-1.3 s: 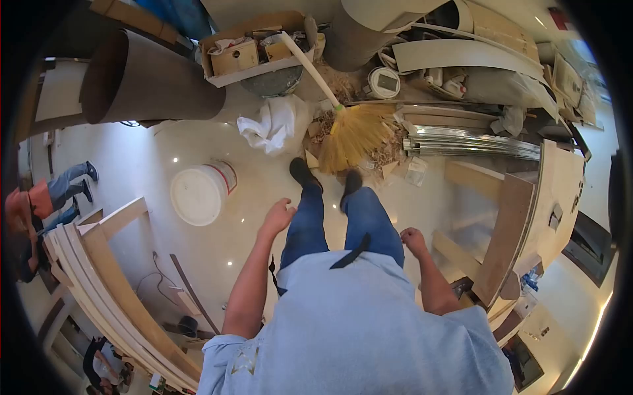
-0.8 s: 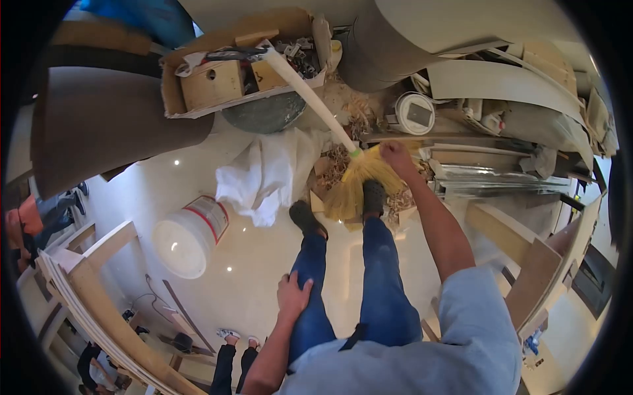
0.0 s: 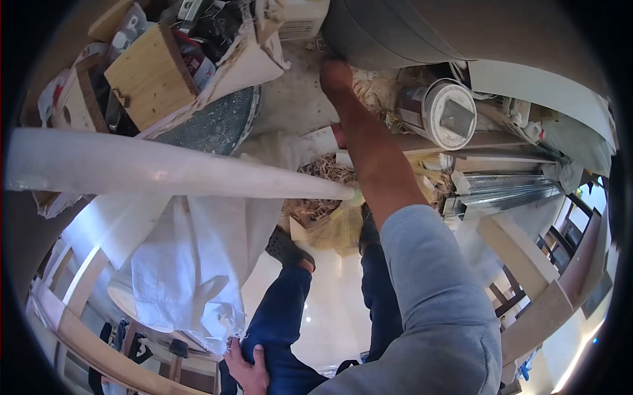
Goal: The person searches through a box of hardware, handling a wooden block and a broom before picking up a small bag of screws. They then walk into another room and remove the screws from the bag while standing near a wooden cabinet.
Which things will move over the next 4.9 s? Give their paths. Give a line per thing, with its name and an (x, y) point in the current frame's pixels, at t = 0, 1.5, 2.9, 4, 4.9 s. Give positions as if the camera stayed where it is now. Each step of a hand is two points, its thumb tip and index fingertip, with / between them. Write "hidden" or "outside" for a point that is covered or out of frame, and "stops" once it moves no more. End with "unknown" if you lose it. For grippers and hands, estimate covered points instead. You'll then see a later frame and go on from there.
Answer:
red and clear hardware packet: (196, 61) (196, 61) (196, 61) (196, 61) outside
left hand: (259, 346)/(237, 334) outside (223, 368)/(218, 368) (185, 337)/(184, 336) (186, 335)/(185, 333)
right hand: (324, 64)/(325, 64) outside unknown

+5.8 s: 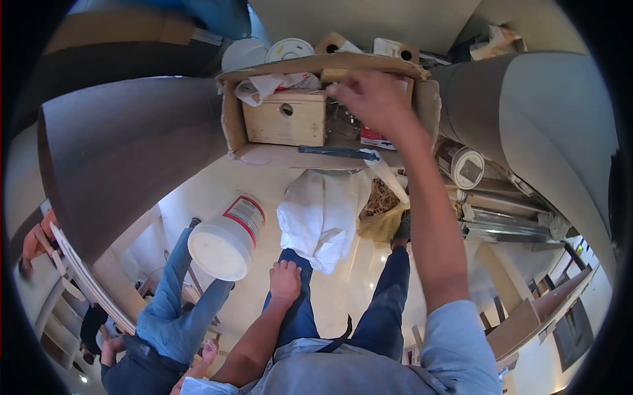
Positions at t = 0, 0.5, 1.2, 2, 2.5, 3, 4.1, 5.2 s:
large wooden block with a round hole: (285, 118) (276, 122) (357, 132) (337, 127) (236, 142) (180, 165) stops
white plastic bag with red print: (267, 87) (267, 87) (267, 87) (267, 87) (267, 87) (325, 89) (299, 81) (299, 119)
left hand: (299, 266)/(294, 266) (295, 268)/(291, 267) (295, 268)/(291, 267) (293, 270)/(290, 269) (292, 271)/(289, 269) (291, 270)/(288, 269) (291, 270)/(288, 269) (284, 264)/(282, 266)
right hand: (337, 94)/(346, 86) (295, 110)/(309, 88) (408, 112)/(413, 87) (421, 112)/(424, 84) (263, 103)/(274, 84) (330, 90)/(321, 77) (298, 103)/(298, 92) (293, 99)/(300, 104)

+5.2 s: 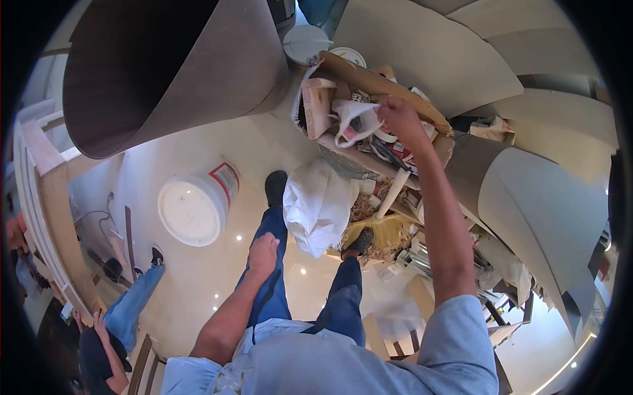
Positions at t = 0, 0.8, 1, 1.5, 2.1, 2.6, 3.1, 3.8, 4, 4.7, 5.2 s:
large wooden block with a round hole: (318, 107) (318, 107) (318, 107) (318, 107) (318, 107) (318, 107) (318, 107) (318, 107) (318, 107) (338, 106) (342, 125)
white plastic bag with red print: (357, 120) (360, 126) (364, 122) (344, 77) (331, 82) stops
coil of white edge banding: hidden hidden hidden (389, 123) (388, 127) (377, 104) (356, 102) (362, 102) stops
left hand: (279, 239)/(275, 240) (344, 118)/(337, 114) (347, 100)/(345, 98) (314, 75)/(309, 75) (292, 113)/(284, 120) (287, 252)/(283, 253) (287, 250)/(282, 250) unknown
right hand: (378, 107)/(377, 113) (379, 121)/(377, 121) (388, 121)/(383, 117) (386, 139)/(385, 129) (417, 133)/(424, 123) (403, 107)/(408, 97) (337, 98)/(354, 81) (376, 122)/(384, 117) (371, 122)/(381, 115) (331, 114)/(334, 104) (381, 124)/(380, 122)

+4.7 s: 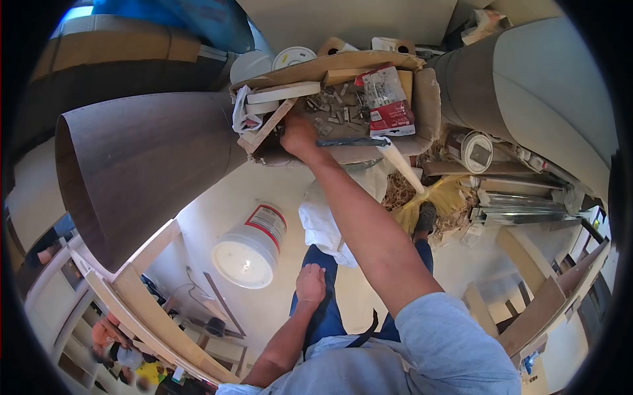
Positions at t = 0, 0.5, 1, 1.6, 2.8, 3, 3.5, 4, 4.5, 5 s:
large wooden block with a round hole: (267, 126) (298, 135) stops
small metal fitting: hidden hidden hidden hidden (354, 125) (352, 128) (353, 128) (352, 132) (354, 136) (367, 132)
right hand: (287, 129)/(286, 117) (344, 103)/(343, 102) (343, 116)/(342, 111) (344, 113)/(342, 111) (359, 121)/(356, 116) (358, 123)/(356, 118) (358, 123)/(354, 120) (355, 126)/(352, 123) (354, 128)/(352, 125) (376, 112)/(366, 114)

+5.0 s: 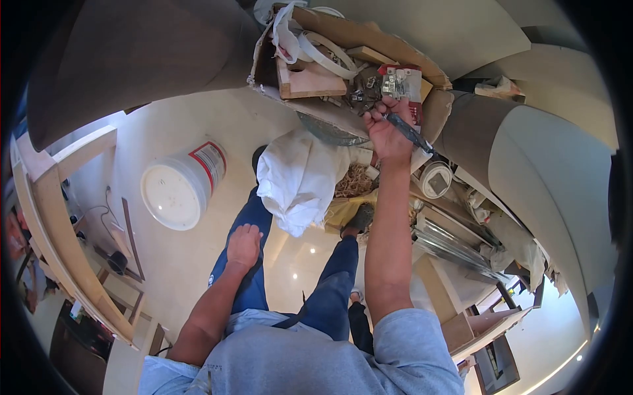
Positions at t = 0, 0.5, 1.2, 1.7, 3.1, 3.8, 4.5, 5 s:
red and clear hardware packet: (402, 92) (402, 92) (402, 92) (402, 92) (402, 92) (402, 92) (396, 79) (374, 80)
right hand: (399, 100)/(390, 96) (362, 83)/(369, 85) (346, 103)/(341, 91) (330, 100)/(331, 99) (358, 100)/(362, 98) (359, 86)/(360, 85) (394, 83)/(402, 86) (364, 92)/(366, 94)

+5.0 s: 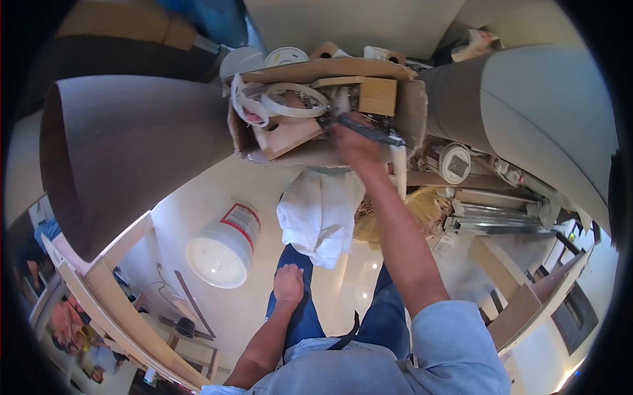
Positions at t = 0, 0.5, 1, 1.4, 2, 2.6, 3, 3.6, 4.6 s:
small square wooden block: (378, 97) (376, 95) (303, 105) (294, 95) (294, 95) (294, 95) (294, 95) (294, 95) hidden
red and clear hardware packet: (340, 107) (334, 121) (334, 121) (334, 121) (334, 121) (334, 121) (334, 121) (334, 121) hidden
small clear bag of screws: hidden hidden hidden hidden hidden hidden hidden (339, 164) (518, 378)
left hand: (302, 268)/(296, 270) (302, 267)/(297, 270) (304, 267)/(298, 269) (305, 267)/(299, 270) (299, 269)/(295, 271) (299, 271)/(294, 273) (299, 269)/(295, 272) (298, 267)/(294, 270) (519, 377)/(518, 381)
right hand: (336, 122)/(340, 122) (381, 99)/(386, 111) (313, 125)/(321, 117) (322, 89)/(327, 90) (374, 96)/(375, 94) (359, 91)/(363, 86) (362, 100)/(364, 102) (347, 160)/(347, 152) (540, 359)/(530, 367)

